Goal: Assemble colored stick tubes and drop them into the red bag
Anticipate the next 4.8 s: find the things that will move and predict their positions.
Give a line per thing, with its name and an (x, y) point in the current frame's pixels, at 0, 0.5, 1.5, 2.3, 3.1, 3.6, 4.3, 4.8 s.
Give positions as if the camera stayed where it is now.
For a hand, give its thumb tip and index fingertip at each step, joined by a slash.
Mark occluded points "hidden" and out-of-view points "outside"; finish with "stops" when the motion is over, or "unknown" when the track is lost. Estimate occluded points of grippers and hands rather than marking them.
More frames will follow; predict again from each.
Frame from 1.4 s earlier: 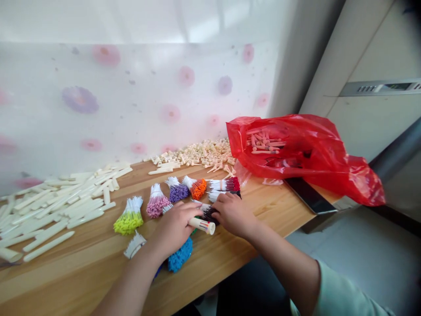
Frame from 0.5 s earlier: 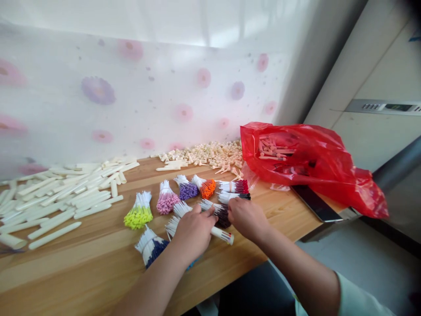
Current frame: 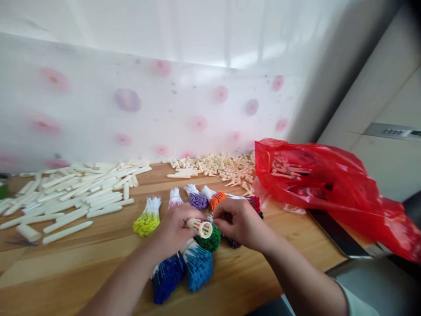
cream slotted pen tube: (199, 226) (159, 217) (171, 224) (176, 216) (180, 210) (180, 208) (200, 250) (200, 249)
dark brown-tipped stick: (212, 217) (178, 218) hidden (183, 213) hidden hidden hidden hidden
left hand: (201, 227)/(206, 229) (179, 218)/(181, 225) (183, 213)/(182, 220) (184, 221)/(185, 207) (176, 215)/(177, 203) (174, 212)/(175, 203) (192, 243)/(205, 243) (191, 245)/(204, 245)
right hand: (218, 223)/(214, 227) (188, 206)/(186, 196) unknown

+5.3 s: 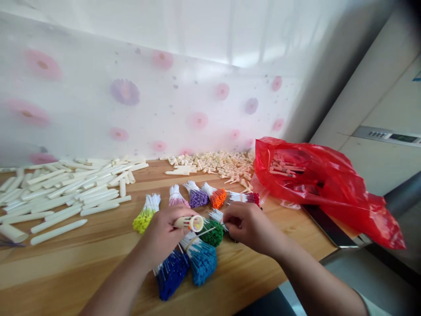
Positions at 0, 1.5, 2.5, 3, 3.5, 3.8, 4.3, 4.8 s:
cream slotted pen tube: (190, 223) (185, 220) (188, 205) (185, 204) (193, 230) (193, 234) (191, 232) (196, 226)
green-tipped stick: (209, 230) (205, 215) hidden hidden hidden hidden hidden hidden
left hand: (191, 223)/(199, 219) (196, 210)/(198, 213) (185, 210)/(183, 200) (182, 207)/(179, 199) (196, 237)/(191, 234) (191, 241)/(193, 240) (189, 241)/(187, 241) (202, 231)/(196, 236)
right hand: (235, 224)/(228, 230) (208, 228)/(204, 213) (202, 205)/(199, 210) (203, 198)/(200, 201) (210, 250)/(210, 251) (210, 247)/(211, 250) (223, 247)/(222, 252) (222, 226)/(220, 233)

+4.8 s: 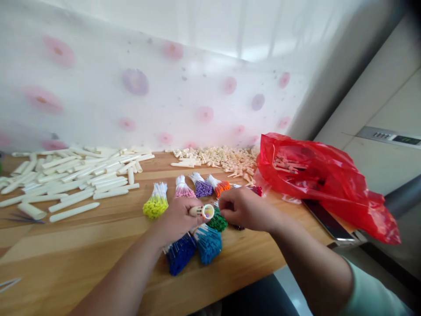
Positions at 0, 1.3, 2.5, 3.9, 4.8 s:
cream slotted pen tube: (203, 212) (184, 202) (198, 195) (187, 182) (177, 198)
light blue-tipped stick: (214, 211) (237, 189) hidden hidden hidden
left hand: (208, 216)/(202, 220) (196, 195)/(196, 196) (196, 199)/(196, 189) (185, 185)/(184, 191) (197, 197)/(195, 204)
right hand: (228, 212)/(226, 217) (248, 198)/(251, 183) (212, 196)/(211, 197) (196, 250)/(197, 247) (202, 194)/(199, 192)

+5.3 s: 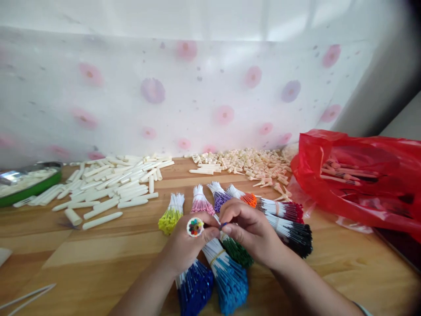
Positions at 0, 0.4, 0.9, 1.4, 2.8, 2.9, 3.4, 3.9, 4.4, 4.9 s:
cream slotted pen tube: (195, 227) (198, 215) (203, 227) (207, 228) (199, 214) (202, 215) (197, 208) (199, 223) (203, 227) (207, 228)
dark blue-tipped stick: (218, 221) (222, 230) (233, 257) (223, 245) hidden hidden hidden hidden hidden hidden
cream plunger cap: hidden hidden hidden hidden hidden hidden hidden (255, 172) (228, 247) (221, 236)
left hand: (219, 228)/(218, 233) (199, 227)/(211, 208) (203, 223)/(216, 219) (205, 228)/(216, 221) (202, 221)/(202, 210) (201, 222)/(206, 214) (194, 212)/(203, 208) (190, 227)/(206, 223) (201, 230)/(210, 227) (207, 231)/(213, 229)

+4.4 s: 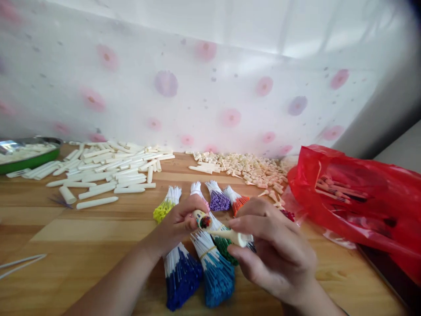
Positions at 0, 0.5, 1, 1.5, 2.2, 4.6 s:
cream slotted pen tube: (202, 219) (205, 222) (206, 223) (212, 216) (218, 223) hidden
cream plunger cap: (229, 236) (222, 228) (220, 229) (220, 215) (225, 210) hidden
left hand: (201, 221)/(207, 221) (206, 223)/(209, 224) (206, 223)/(210, 225) (211, 221)/(212, 225) (223, 228)/(219, 247) (191, 193)/(187, 190)
right hand: (231, 248)/(231, 229) (217, 241)/(217, 223) (216, 240)/(216, 225) (229, 220)/(219, 208) (230, 203)/(220, 211) (355, 167)/(360, 165)

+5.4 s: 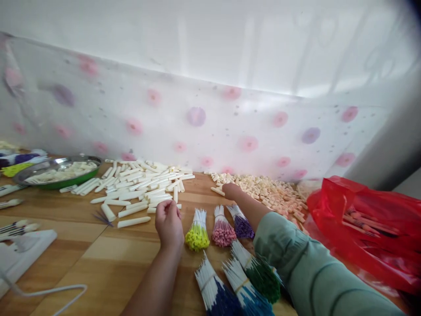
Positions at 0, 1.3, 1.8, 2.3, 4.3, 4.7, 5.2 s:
cream slotted pen tube: (218, 190) (194, 199) (195, 206) (197, 206) (247, 261) (247, 245) (257, 244)
left hand: (175, 202)/(174, 204) (196, 204)/(195, 207) (201, 218)/(194, 219) (198, 218)/(195, 213) (257, 254)/(251, 263) (255, 249)/(246, 245) (252, 248)/(245, 235)
right hand: (220, 194)/(220, 191) (227, 198)/(226, 194) (206, 234)/(209, 232) (206, 231)/(211, 227) unknown

